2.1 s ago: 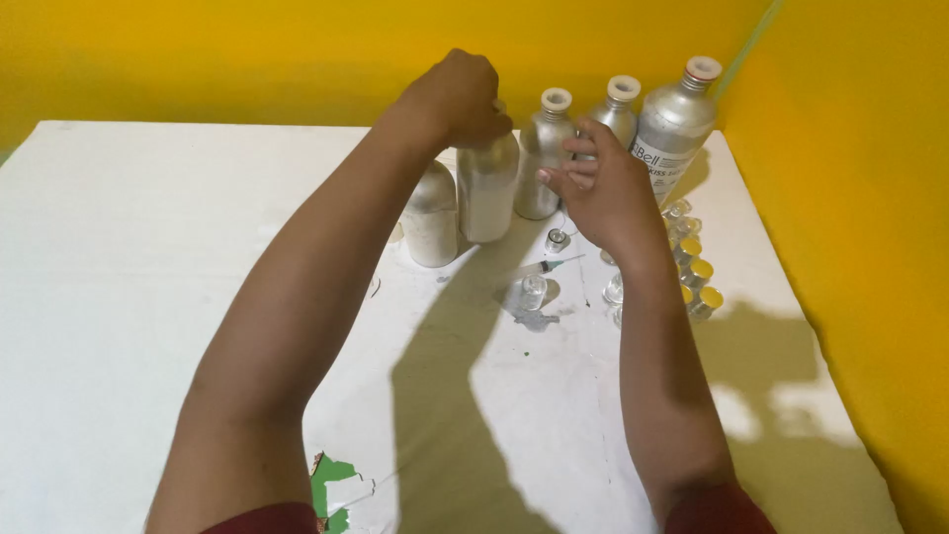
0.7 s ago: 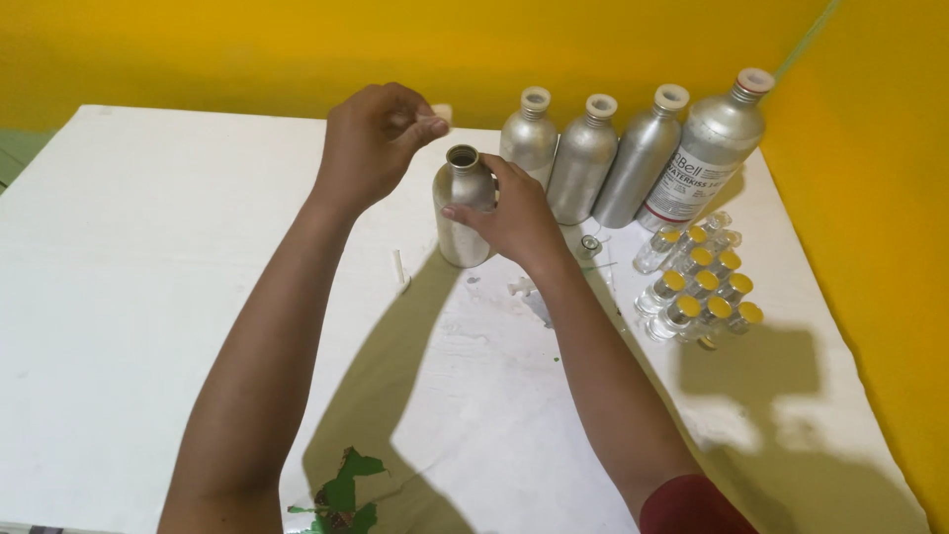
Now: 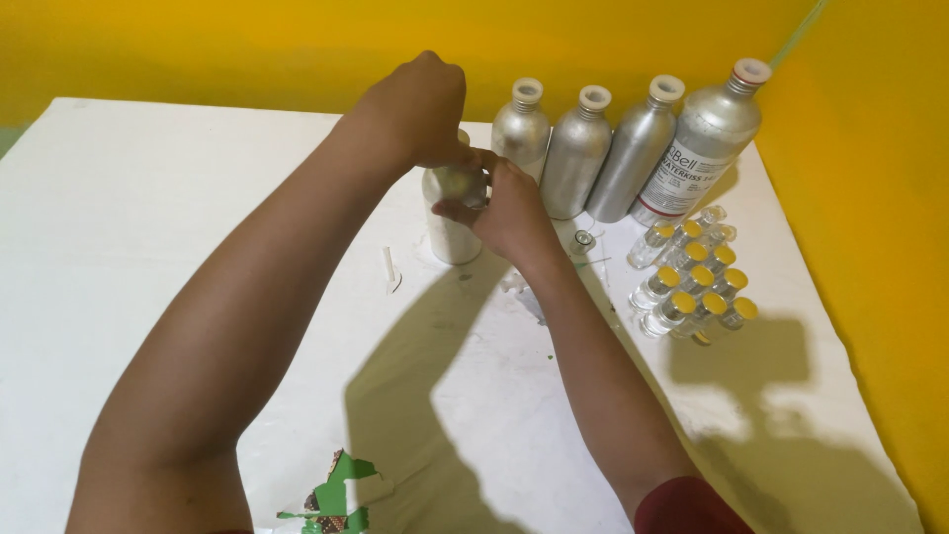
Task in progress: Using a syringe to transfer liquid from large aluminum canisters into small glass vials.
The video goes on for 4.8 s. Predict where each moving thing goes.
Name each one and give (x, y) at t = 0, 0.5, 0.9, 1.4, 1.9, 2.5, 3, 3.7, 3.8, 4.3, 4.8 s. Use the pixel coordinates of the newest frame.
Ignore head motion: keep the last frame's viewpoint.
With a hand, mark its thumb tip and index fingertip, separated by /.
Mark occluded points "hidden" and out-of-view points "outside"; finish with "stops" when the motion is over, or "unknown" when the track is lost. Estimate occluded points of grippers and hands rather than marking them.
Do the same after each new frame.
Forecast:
aluminum bottle with white label: (454, 205) (456, 205) (455, 205) (457, 202) (459, 199) (485, 147) (455, 119) stops
aluminum bottle: (575, 156) (575, 156) (575, 156) (575, 156) (575, 156) (575, 156) (589, 163) (532, 184) (492, 187) (449, 197) (450, 197)
white plastic cap: (460, 139) (456, 144) (458, 142) (458, 143) (462, 134) (478, 80) (460, 82) stops
white plastic cap: (595, 96) (595, 96) (595, 96) (595, 96) (595, 96) (595, 96) (563, 101) (512, 109) (504, 110) (452, 132) (450, 132)
left hand: (463, 164)/(438, 122) (437, 179)/(478, 149) (475, 159)/(428, 146) (445, 158)/(455, 146) (471, 150)/(440, 149) (474, 88)/(464, 92) (618, 112)/(604, 67) (560, 113)/(523, 82) (521, 123)/(487, 97) (472, 132)/(433, 122) (482, 121)/(424, 133)
right hand: (438, 215)/(466, 166) (439, 217)/(467, 168) (437, 215)/(470, 163) (437, 213)/(471, 158) (448, 219)/(472, 153) (620, 180)/(624, 161) (673, 173)/(671, 154) (518, 202)/(556, 143) (467, 216)/(505, 136) (436, 221)/(476, 142) (432, 215)/(479, 156)

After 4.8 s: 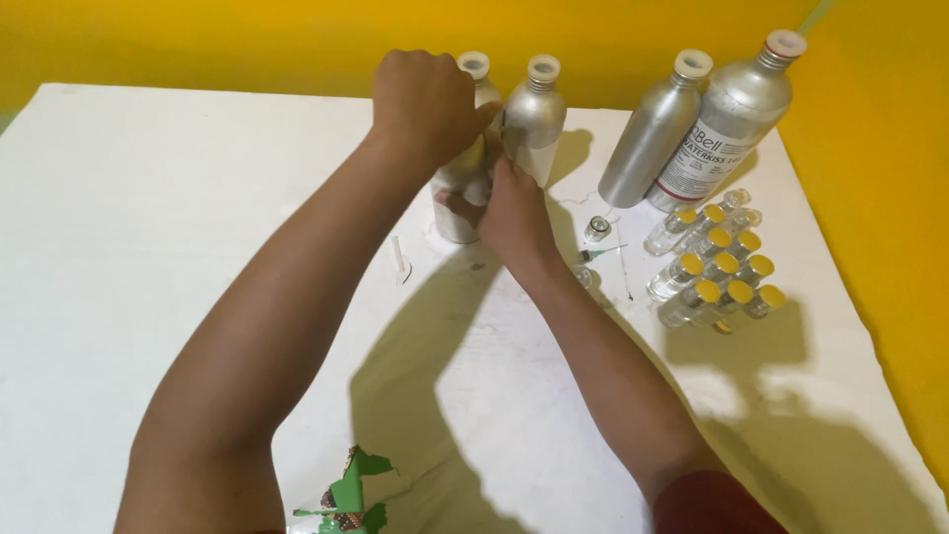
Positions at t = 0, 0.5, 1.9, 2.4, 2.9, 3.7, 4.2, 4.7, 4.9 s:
aluminum bottle: (461, 181) (460, 175) (469, 182) (445, 193) stops
tall slim aluminum bottle: (649, 133) (649, 133) (649, 133) (649, 133) (632, 137) (513, 169) (515, 174) stops
white plastic cap: (461, 112) (460, 112) (421, 93) (405, 219) (405, 215) (398, 216) (403, 223) stops
white plastic cap: (692, 62) (692, 62) (692, 62) (692, 62) (677, 64) (536, 101) (532, 104) hidden hidden
left hand: (493, 100)/(431, 113) (445, 130)/(487, 100) (447, 108)/(409, 72) (416, 227)/(400, 204) (411, 221)/(405, 208) (408, 217)/(403, 209) (406, 214)/(400, 193) (560, 98)/(526, 70) (566, 107)/(509, 85)
right hand: (443, 200)/(490, 138) (438, 200)/(487, 129) (433, 200)/(488, 133) (507, 167)/(517, 111) (645, 111)/(673, 67) (527, 128)/(539, 110) (522, 130)/(530, 111) (514, 182)/(535, 126) (514, 181)/(532, 135)

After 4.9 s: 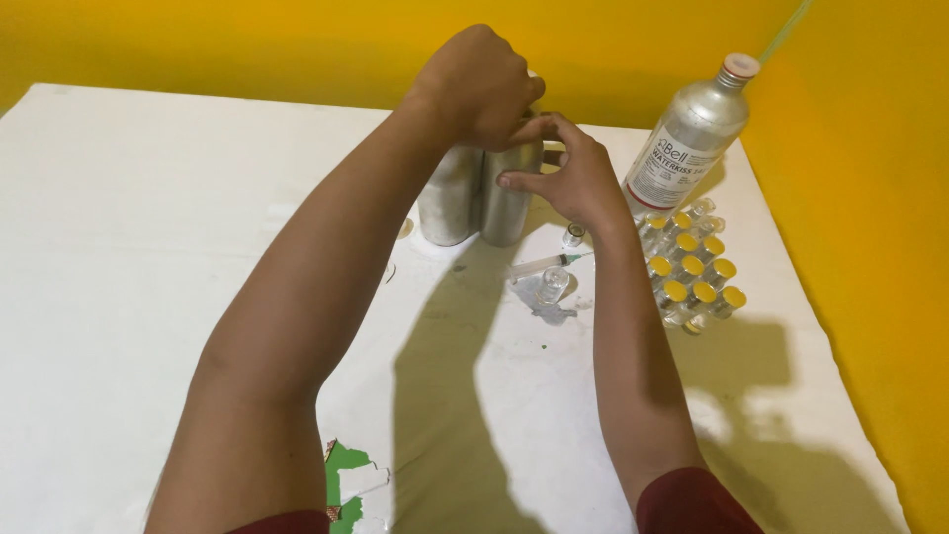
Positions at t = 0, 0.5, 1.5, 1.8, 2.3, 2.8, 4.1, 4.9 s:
left hand: (554, 121)/(501, 99) (545, 111)/(498, 102) (522, 136)/(532, 102) (549, 119)/(504, 95) (539, 115)/(505, 71) (527, 125)/(522, 68) (533, 123)/(493, 60) (528, 124)/(485, 65)
right hand: (504, 188)/(521, 146) (504, 192)/(523, 135) (501, 193)/(528, 131) (503, 191)/(527, 140) (510, 188)/(529, 127) (525, 188)/(526, 127) stops

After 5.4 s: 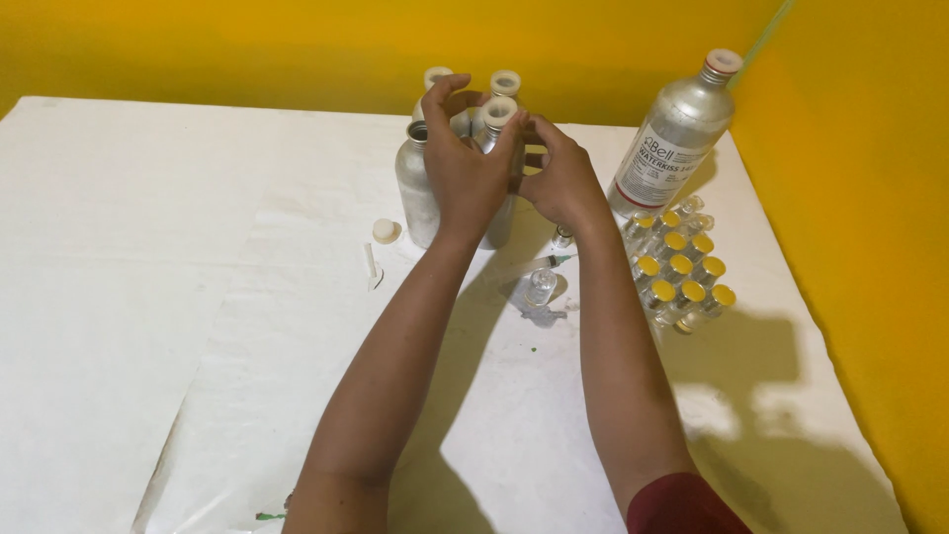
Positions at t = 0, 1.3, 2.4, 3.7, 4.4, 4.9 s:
white plastic cap: (500, 108) (379, 231) (393, 261) hidden hidden hidden
plastic syringe with needle: (528, 267) (528, 267) (523, 275) (487, 218) (515, 44) (525, 79)
left hand: (521, 123)/(464, 80) (391, 267)/(380, 241) (500, 283)/(503, 266) (499, 218)/(468, 199) outside/(525, 29) outside/(526, 36)
right hand: (503, 190)/(511, 127) (482, 197)/(503, 125) (519, 307)/(560, 270) (536, 295)/(564, 275) (534, 302)/(557, 278) (536, 300)/(556, 277)

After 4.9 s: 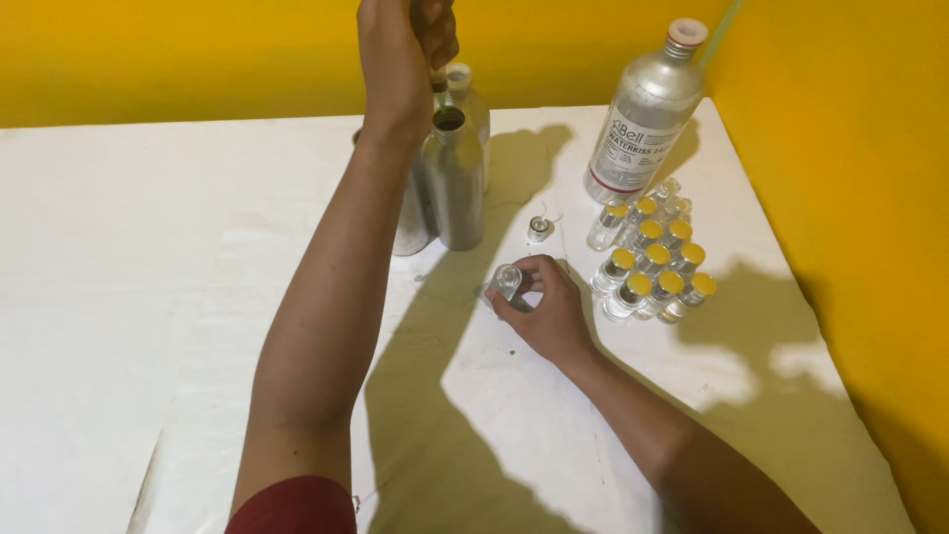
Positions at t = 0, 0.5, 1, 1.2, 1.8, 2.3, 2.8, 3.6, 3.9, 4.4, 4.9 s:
plastic syringe with needle: (437, 71) hidden hidden hidden hidden (420, 12) (422, 11) (436, 14) (433, 17) (427, 8) outside
left hand: outside/(428, 25) outside/(412, 20) outside/(428, 19) outside/(424, 27) outside outside outside outside outside/(473, 16) outside/(437, 53) outside/(430, 28)

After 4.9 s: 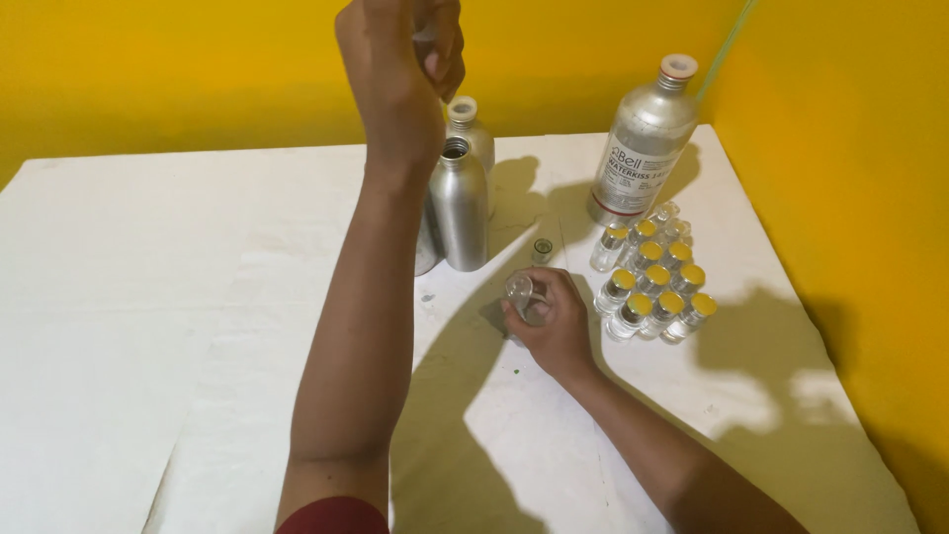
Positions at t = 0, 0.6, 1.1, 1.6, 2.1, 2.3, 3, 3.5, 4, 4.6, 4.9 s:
plastic syringe with needle: (430, 42) (440, 225) (454, 221) (456, 224) (466, 224) stops
left hand: outside/(440, 68) (402, 186)/(439, 253) (427, 186)/(450, 249) (431, 186)/(456, 249) (445, 188)/(466, 250) stops

